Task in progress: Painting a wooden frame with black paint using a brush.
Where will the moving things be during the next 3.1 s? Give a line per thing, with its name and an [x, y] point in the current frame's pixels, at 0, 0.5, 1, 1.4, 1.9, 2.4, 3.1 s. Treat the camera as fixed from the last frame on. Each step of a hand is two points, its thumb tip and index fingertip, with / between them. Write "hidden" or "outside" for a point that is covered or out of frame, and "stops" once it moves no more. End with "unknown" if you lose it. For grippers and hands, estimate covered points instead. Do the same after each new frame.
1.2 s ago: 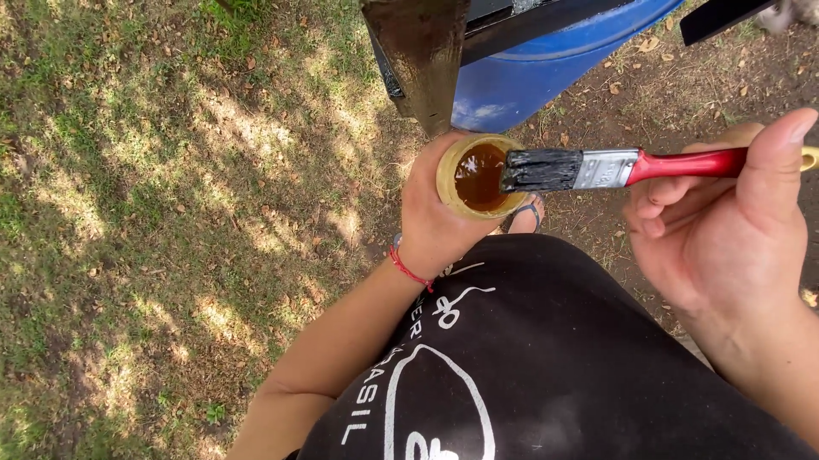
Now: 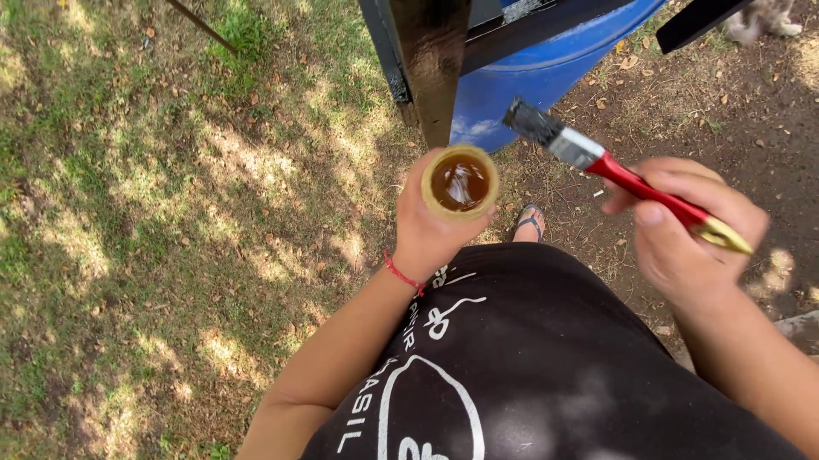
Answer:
red-handled paintbrush: [622, 176] [535, 88] [497, 115] [539, 120] [499, 121] [560, 80] [493, 124]
jar of amber liquid: [459, 184] [395, 227] [372, 230] [371, 234] [371, 236] [382, 233] [389, 240]
left hand: [498, 210]/[456, 153] [429, 242]/[390, 198] [418, 246]/[377, 198] [418, 247]/[375, 201] [418, 248]/[374, 202] [427, 245]/[389, 196] [437, 249]/[399, 197]
right hand: [640, 210]/[650, 180] [537, 112]/[541, 96] [504, 136]/[500, 125] [542, 143]/[540, 135] [501, 140]/[495, 131] [555, 101]/[561, 88] [494, 145]/[494, 128]

